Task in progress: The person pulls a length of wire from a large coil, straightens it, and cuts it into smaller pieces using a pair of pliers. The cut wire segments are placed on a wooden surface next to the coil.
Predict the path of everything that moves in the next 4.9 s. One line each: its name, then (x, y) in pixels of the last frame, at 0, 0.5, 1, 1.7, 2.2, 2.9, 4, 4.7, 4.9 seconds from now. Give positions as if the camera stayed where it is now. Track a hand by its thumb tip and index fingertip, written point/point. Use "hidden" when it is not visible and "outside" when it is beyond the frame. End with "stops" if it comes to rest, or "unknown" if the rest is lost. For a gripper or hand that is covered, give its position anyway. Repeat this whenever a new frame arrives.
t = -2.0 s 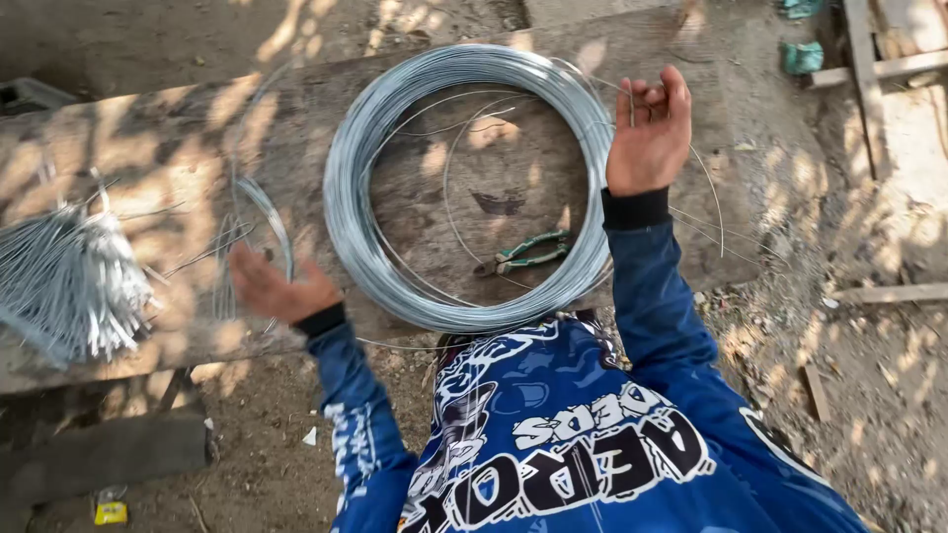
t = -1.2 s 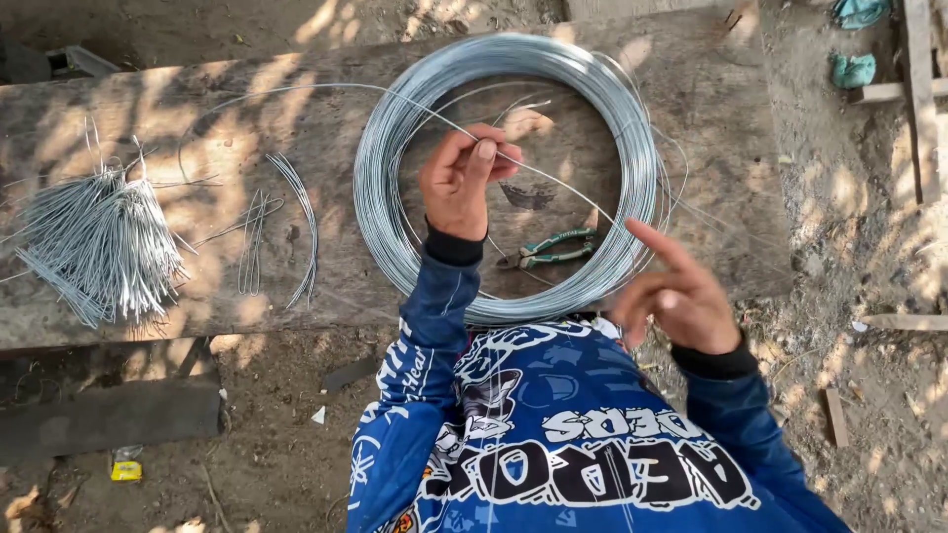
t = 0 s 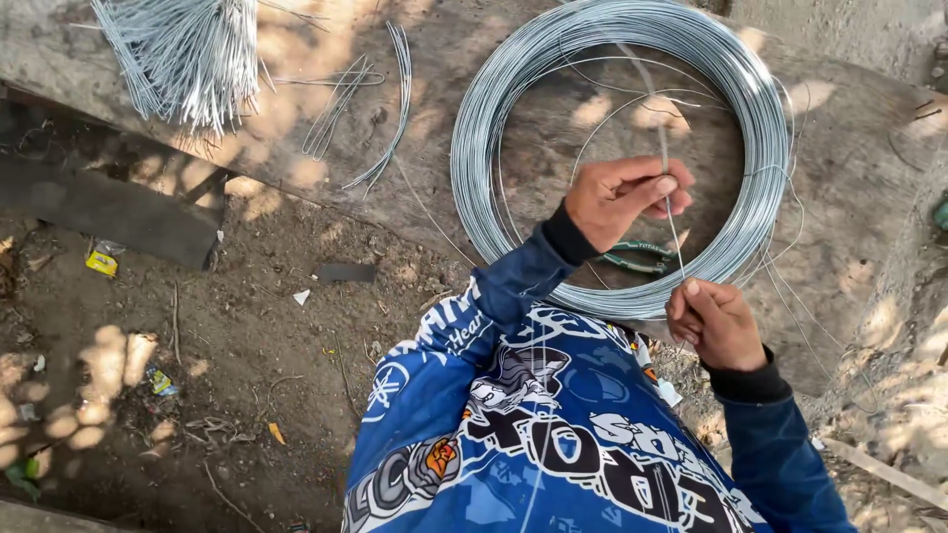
long strand of coil wire: (671, 222) (760, 196) (707, 226) (683, 219) (679, 224) (663, 222) (647, 291) (501, 358) (440, 384)
short curved wire piece: hidden hidden hidden hidden (374, 136) (340, 143) (608, 336) (457, 361) (416, 383)
left hand: (672, 183)/(689, 180) (724, 106)/(742, 68) (473, 160)/(475, 155) (365, 179)/(353, 178) (355, 171)/(350, 174) (297, 182)/(305, 173) (573, 341)/(599, 328) (415, 367)/(437, 359) (378, 385)/(399, 371)
right hand: (689, 285)/(670, 314) (731, 291)/(707, 298) (711, 221)/(698, 213) (686, 215)/(676, 211) (680, 215)/(668, 212) (678, 215)/(664, 208) (676, 250)/(667, 248) (654, 376)/(630, 367) (495, 388)/(472, 386)

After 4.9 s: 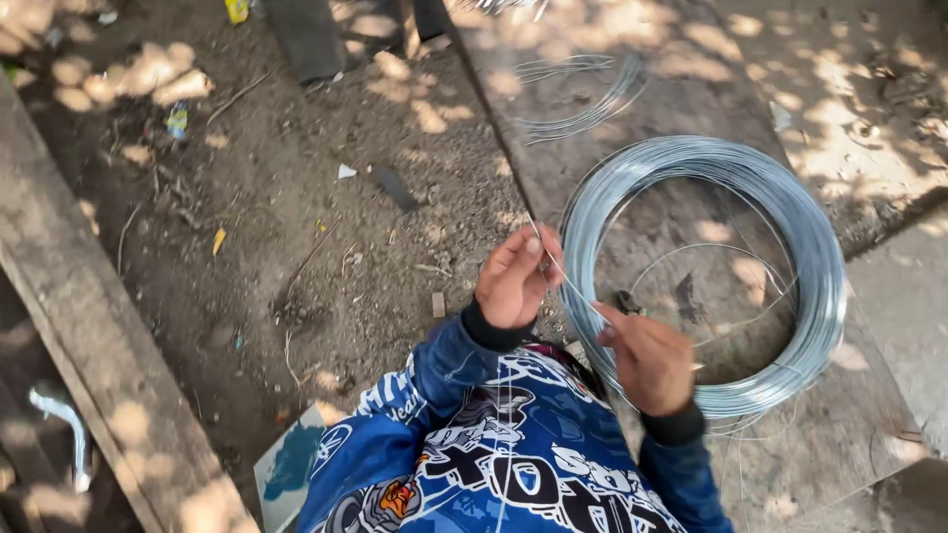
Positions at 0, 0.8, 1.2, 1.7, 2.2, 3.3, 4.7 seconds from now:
long strand of coil wire: (575, 287) (558, 269) (604, 258) (611, 247) (588, 255) (570, 257) (571, 252)
short curved wire piece: (560, 269) (551, 244) (581, 229) (577, 202) (564, 215) (548, 221) (552, 221)
left hand: (536, 243)/(554, 250) (543, 202)/(571, 199) (560, 133)/(578, 133) (538, 103)/(556, 97) (545, 116)/(554, 121) (538, 123)/(546, 123) (537, 124)/(548, 123)
right hand: (607, 327)/(595, 310) (565, 293)/(557, 276) (632, 289)/(624, 281) (672, 276)/(663, 277) (637, 284)/(634, 286) (613, 285)/(609, 284) (611, 284)/(609, 278)

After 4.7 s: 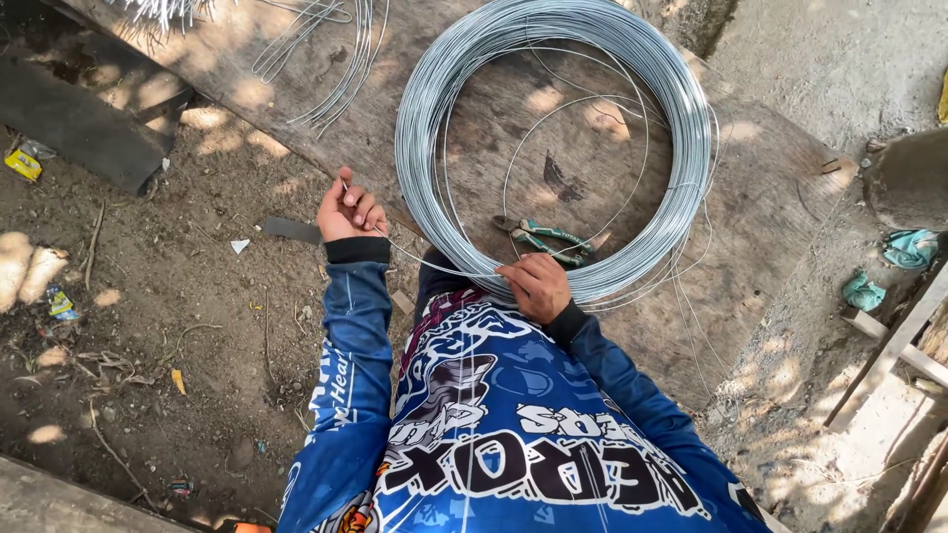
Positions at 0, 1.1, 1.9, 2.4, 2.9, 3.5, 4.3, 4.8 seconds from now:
green-handled pliers: (539, 237) (539, 237) (539, 237) (539, 237) (530, 226) (566, 247) (528, 257) (530, 258)
long strand of coil wire: (452, 271) (449, 279) (486, 256) (506, 255) (522, 228) (521, 201) (548, 208) (552, 209)
short curved wire piece: (415, 258) (410, 272) (383, 274) (399, 274) (399, 265) (398, 248) stops
left hand: (337, 178)/(345, 170) (326, 204)/(331, 198) (482, 266)/(489, 256) (505, 262)/(506, 260) (499, 244)/(500, 241) (493, 219)/(495, 218) (505, 235)/(504, 235) (505, 239)/(507, 236)
right hand: (505, 275)/(500, 270) (500, 275)/(500, 273) (485, 265)/(496, 268) (509, 259)/(509, 258) (536, 243)/(546, 231) (558, 285)/(567, 282) (524, 307)/(534, 297) (523, 296)/(537, 295)

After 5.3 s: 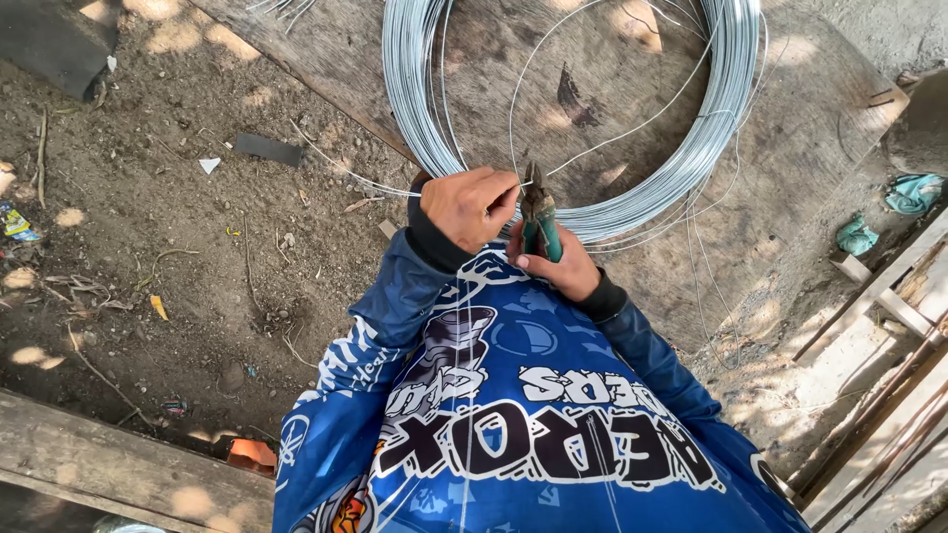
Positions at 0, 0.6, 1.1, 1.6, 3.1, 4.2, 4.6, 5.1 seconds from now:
green-handled pliers: (538, 212) (541, 215) (541, 213) (542, 212) (553, 214) (568, 169) (536, 162) (554, 170)
long strand of coil wire: (570, 160) (571, 158) (576, 149) (574, 150) (592, 148) hidden hidden (690, 65)
short curved wire piece: (388, 190) (391, 189) (392, 189) (395, 189) (417, 194) (466, 151) (456, 156) (414, 114)
short cut wire segment: hidden hidden hidden hidden hidden (477, 146) (466, 152) (418, 115)
left hand: (521, 189)/(519, 187) (517, 189)/(519, 190) (517, 187)/(519, 188) (520, 189)/(519, 189) (528, 193)/(528, 195) (472, 150)/(472, 159) (460, 155)/(458, 161) (444, 120)/(443, 122)
right hand: (514, 262)/(509, 235) (524, 243)/(521, 251) (520, 252)/(510, 213) (524, 256)/(520, 233) (523, 236)/(517, 237) (561, 200)/(582, 174) (545, 191)/(557, 154) (688, 93)/(719, 66)

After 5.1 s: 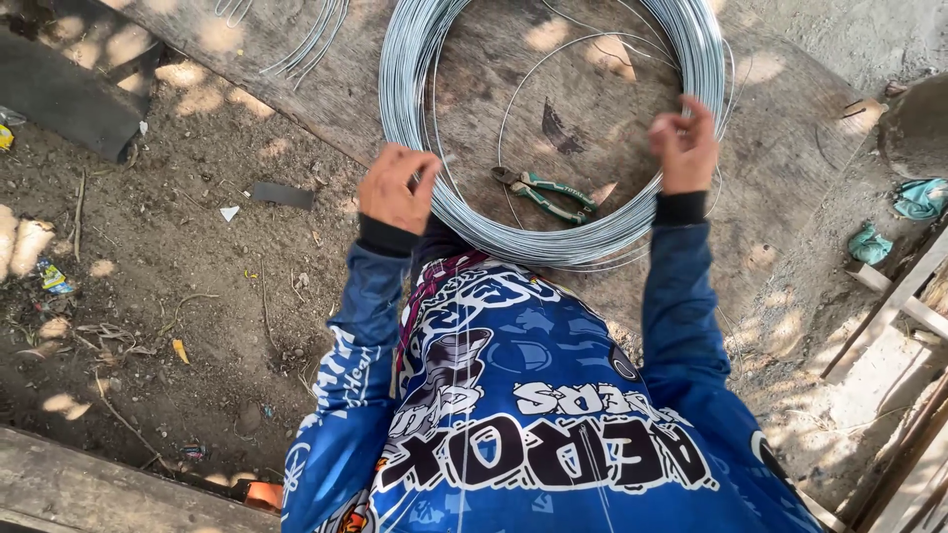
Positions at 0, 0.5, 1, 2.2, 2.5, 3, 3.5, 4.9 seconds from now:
long strand of coil wire: (659, 96) (729, 64) (735, 78) (581, 211) (594, 180) (560, 218) (555, 215) (547, 205)
short curved wire piece: (407, 160) (347, 67) (342, 69) hidden hidden hidden hidden hidden
short cut wire segment: (412, 160) (345, 66) (340, 67) (316, 64) (316, 64) (316, 64) (301, 56) (354, 46)
left hand: (435, 163)/(434, 165) (422, 76)/(422, 67) (414, 75)/(415, 70) (501, 139)/(521, 143) (571, 102)/(586, 95) (443, 83)/(447, 82) (358, 65)/(370, 85) (350, 100)/(330, 75)
right hand: (661, 122)/(686, 96) (771, 38)/(778, 20) (751, 77)/(744, 72) (559, 226)/(557, 224) (541, 228)/(542, 225) (560, 232)/(557, 233) (560, 238)/(557, 242) (553, 234)/(551, 232)

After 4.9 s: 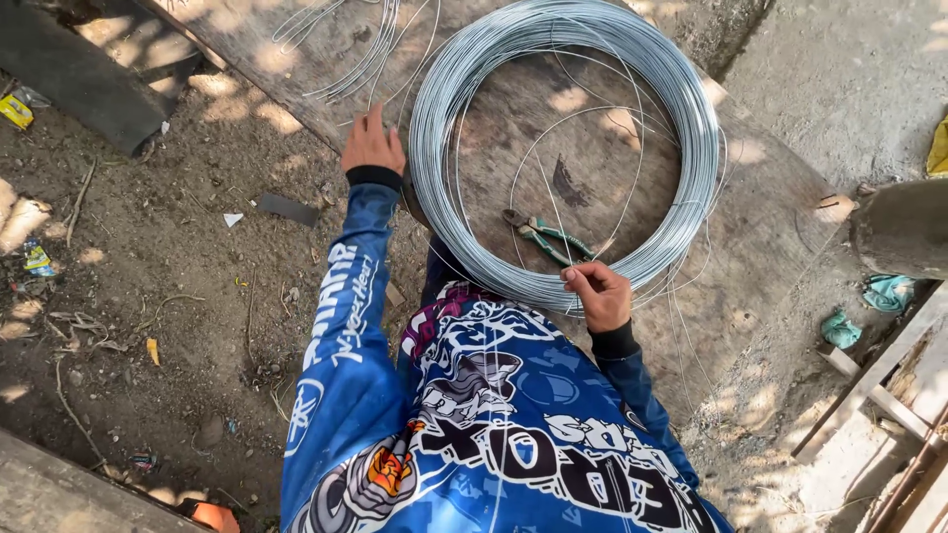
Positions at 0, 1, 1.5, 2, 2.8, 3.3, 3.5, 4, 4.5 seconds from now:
long strand of coil wire: (566, 244) (569, 244) (570, 229) (568, 158) (636, 255) (627, 252) (627, 250) (621, 257) (635, 244)
short cut wire segment: (407, 81) (434, 103) stops
left hand: (392, 128)/(378, 103) (390, 147)/(397, 164) (576, 245)/(585, 236) (560, 177)/(567, 182) (660, 222)/(656, 227) (643, 215)/(641, 225) (640, 217)/(638, 225) (638, 232)/(641, 225) (644, 193)/(643, 194)
right hand: (569, 271)/(567, 270) (567, 271)/(567, 269) (560, 277)/(562, 273) (575, 282)/(590, 261) (615, 291)/(598, 276) (604, 289)/(594, 280) (603, 288)/(594, 281) (595, 288)/(589, 277) (603, 286)/(606, 263)

